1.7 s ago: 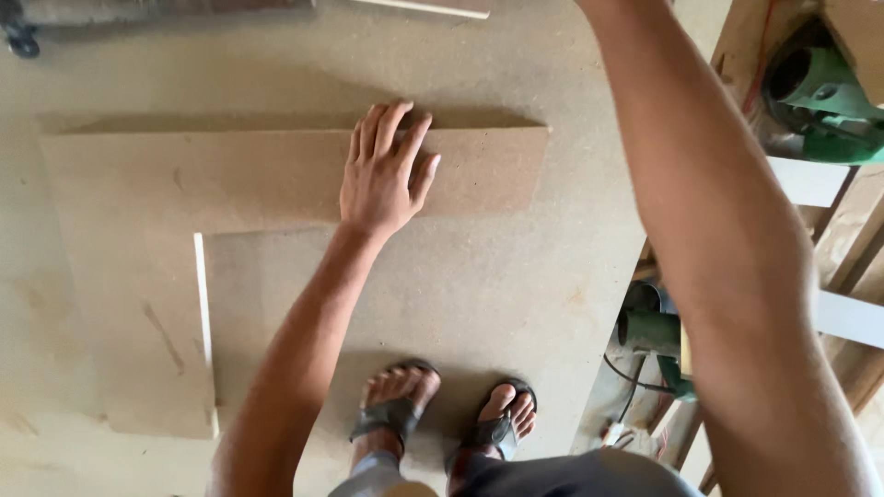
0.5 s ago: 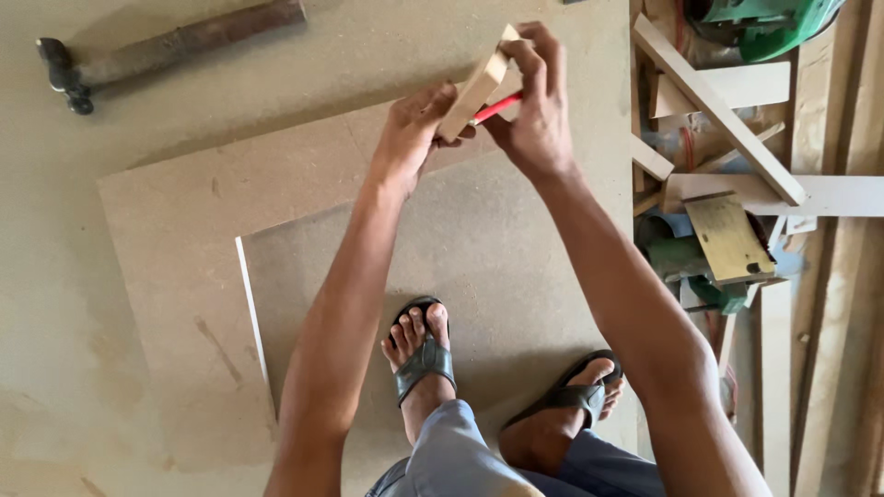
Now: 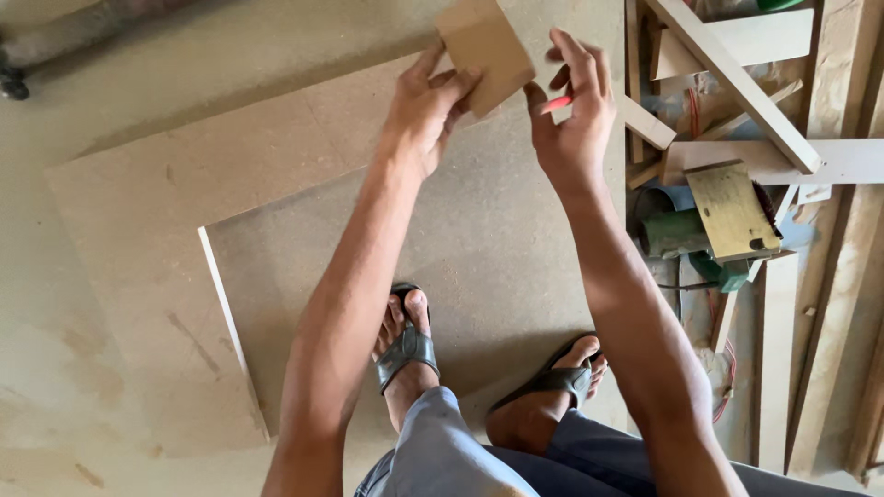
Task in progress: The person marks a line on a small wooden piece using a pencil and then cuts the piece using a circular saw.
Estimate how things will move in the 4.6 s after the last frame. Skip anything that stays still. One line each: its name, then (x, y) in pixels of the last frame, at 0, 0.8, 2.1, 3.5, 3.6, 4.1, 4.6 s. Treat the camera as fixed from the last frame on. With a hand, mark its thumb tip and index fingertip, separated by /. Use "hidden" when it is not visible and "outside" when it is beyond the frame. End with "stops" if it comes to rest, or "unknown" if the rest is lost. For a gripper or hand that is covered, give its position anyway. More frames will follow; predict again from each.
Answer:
small rectangular wooden piece: (486, 52) (471, 70) stops
red pencil: (558, 104) (584, 115) (497, 154) (496, 157) (495, 156) (496, 155) (490, 139)
left hand: (472, 76)/(450, 41) (477, 85)/(479, 78) (465, 133)/(464, 85) stops
right hand: (529, 92)/(547, 39) (531, 96)/(524, 101) (500, 126)/(500, 90) (499, 123)/(505, 88) (498, 121)/(505, 87) (497, 119)/(510, 83) (500, 130)/(509, 97)

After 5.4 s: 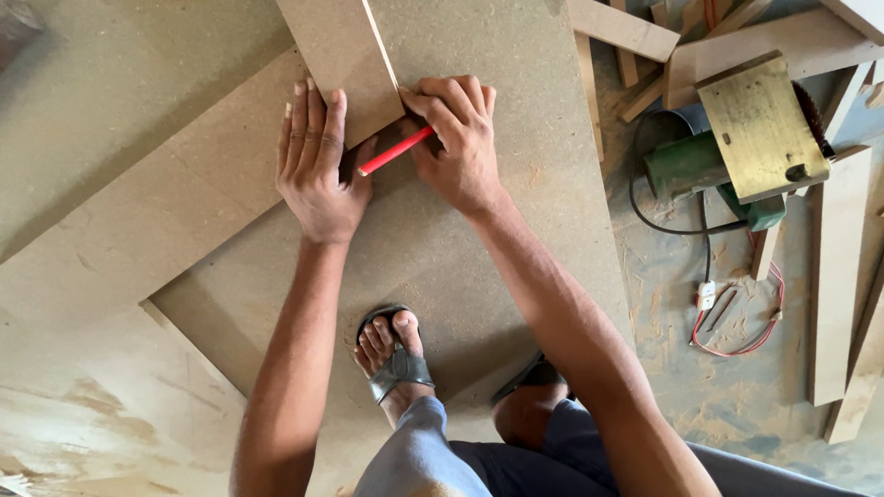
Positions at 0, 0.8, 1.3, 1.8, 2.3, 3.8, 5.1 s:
small rectangular wooden piece: (343, 58) (277, 82) (347, 63) (349, 62) (367, 50) (352, 87) (365, 96)
red pencil: (399, 148) (398, 183) (420, 168) (419, 166) (436, 94) (355, 144) (414, 7)
left hand: (375, 134)/(338, 89) (239, 153)/(211, 112) (380, 134)/(347, 92) (380, 131)/(341, 91) (301, 103)/(337, 65) (274, 61)/(279, 45) (304, 55)/(296, 27)
right hand: (409, 123)/(405, 93) (382, 129)/(370, 114) (410, 122)/(404, 82) (412, 124)/(407, 90) (436, 72)/(445, 19) (361, 162)/(381, 125) (394, 25)/(394, 15)

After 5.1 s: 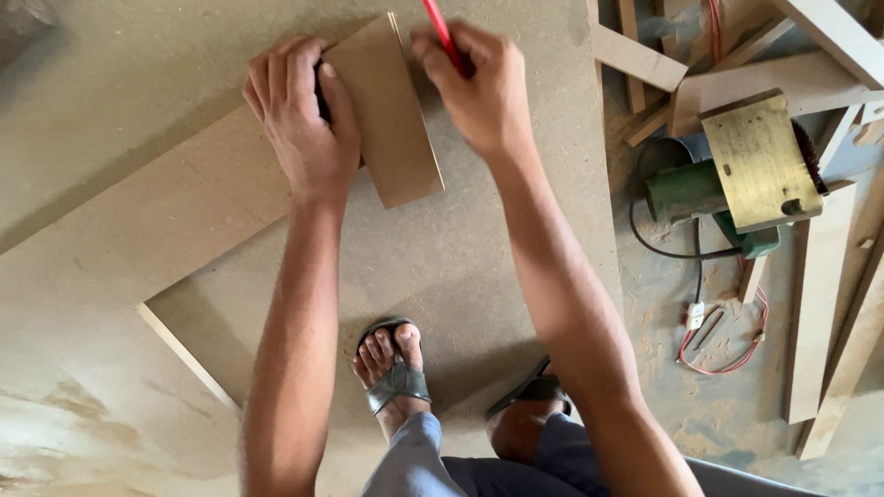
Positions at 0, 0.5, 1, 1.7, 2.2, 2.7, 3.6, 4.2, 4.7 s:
red pencil: (442, 30) (422, 17) (405, 16) (407, 22) (392, 17) (445, 53) (423, 125) stops
left hand: (329, 70)/(323, 43) (327, 63)/(329, 43) (328, 65)/(328, 43) (326, 67)/(330, 45) (364, 68)/(340, 32) (390, 95)/(365, 10) (388, 89)/(390, 21) (375, 76)/outside (386, 84)/(368, 6)
right hand: (421, 47)/(421, 36) (386, 29)/(396, 7) (385, 28)/outside (383, 31)/(383, 4) (383, 36)/(387, 1) (431, 80)/(433, 86) (415, 150)/(421, 125) stops

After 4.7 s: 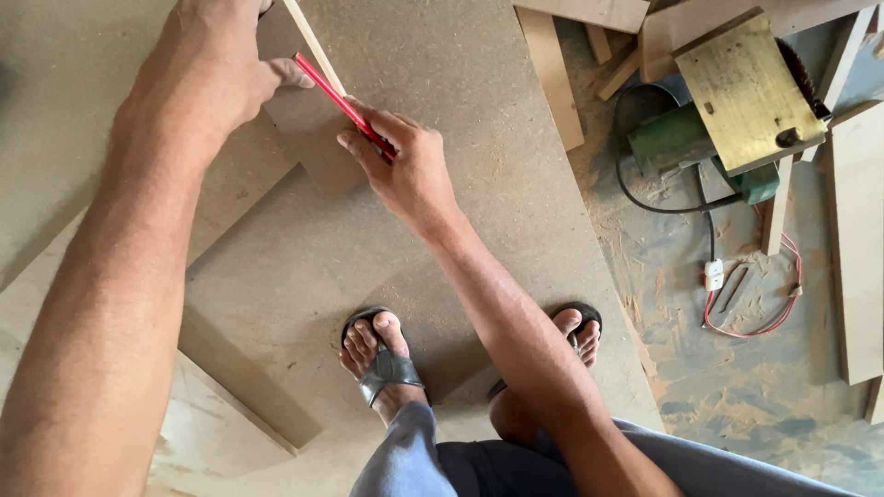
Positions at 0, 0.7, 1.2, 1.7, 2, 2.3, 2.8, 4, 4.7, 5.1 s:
red pencil: (348, 109) (350, 107) (372, 97) (378, 81) (381, 26) (381, 30) (354, 27) (327, 30) (388, 134) (386, 137)
left hand: (299, 73)/outside (312, 77)/(258, 12) (301, 71)/(246, 42) (305, 81)/(256, 59) (301, 82)/(249, 54) (313, 89)/(258, 59) (295, 78)/(243, 55) (292, 76)/(246, 57) (288, 78)/(249, 66) (288, 79)/(250, 68)
right hand: (345, 136)/(349, 107) (346, 135)/(353, 114) (354, 137)/(366, 110) (351, 114)/(370, 95) (343, 72)/(355, 49) (342, 68)/(354, 52) (311, 61)/(325, 24) (304, 54)/(315, 25) (361, 145)/(372, 121) (363, 151)/(370, 127)

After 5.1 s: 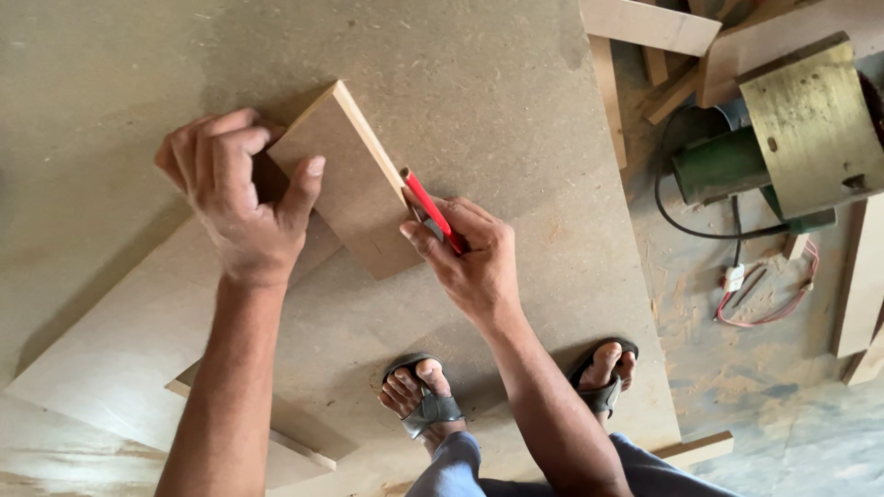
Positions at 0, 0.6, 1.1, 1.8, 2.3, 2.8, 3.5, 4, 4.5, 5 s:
small rectangular wooden piece: (348, 181) (349, 180) (348, 180) (349, 181) (343, 186) (344, 188) (349, 183) (351, 192) (367, 176) (373, 167)
red pencil: (432, 211) (437, 202) (434, 201) (431, 202) (386, 142) (362, 94) (389, 99) (357, 87) (368, 59) (361, 62)
left hand: (323, 163)/(272, 142) (325, 165)/(274, 144) (323, 166)/(272, 144) (323, 166)/(271, 144) (330, 154)/(278, 138) (349, 163)/(276, 138) (354, 169)/(296, 122) (312, 151)/(256, 111) (324, 216)/(338, 181) (292, 293)/(182, 231)
right hand: (408, 229)/(412, 199) (405, 228)/(410, 189) (405, 226)/(411, 186) (404, 227)/(410, 190) (370, 177)/(384, 136) (354, 150)/(374, 130) (369, 151)/(396, 152) (356, 147)/(382, 101) (356, 129)/(392, 67) (359, 148)/(396, 33)

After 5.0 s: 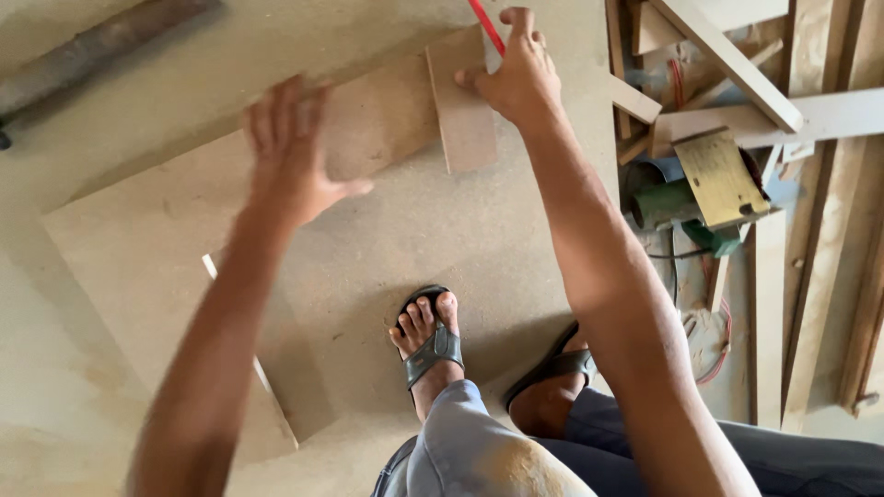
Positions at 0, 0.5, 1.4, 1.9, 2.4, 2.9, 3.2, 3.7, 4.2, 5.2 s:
small rectangular wooden piece: (461, 102) (480, 95) (621, 39) (642, 28) (647, 46) (653, 41) (650, 22) (671, 19) (661, 29) (663, 32)
red pencil: (486, 23) (503, 24) hidden hidden hidden (710, 60) (672, 21) (680, 30) (673, 86) (690, 56)
large L-shaped MDF board: (225, 191) (241, 182) (387, 115) (422, 103) (454, 79) stops
left hand: (367, 186)/(332, 88) (354, 192)/(335, 106) (490, 131)/(489, 39) (548, 90)/(539, 22) (626, 38)/(660, 17) (637, 32)/(648, 21) (647, 22)/(651, 19) (662, 18)/(660, 17) (653, 18)/(654, 21) (659, 21)/(661, 16)
right hand: (460, 82)/(510, 14) (476, 77)/(532, 7) (624, 9)/outside outside outside/(660, 6) (705, 43)/(698, 42) (665, 48)/(661, 33) (676, 58)/(685, 26) (668, 78)/(654, 74) (687, 54)/(675, 48)

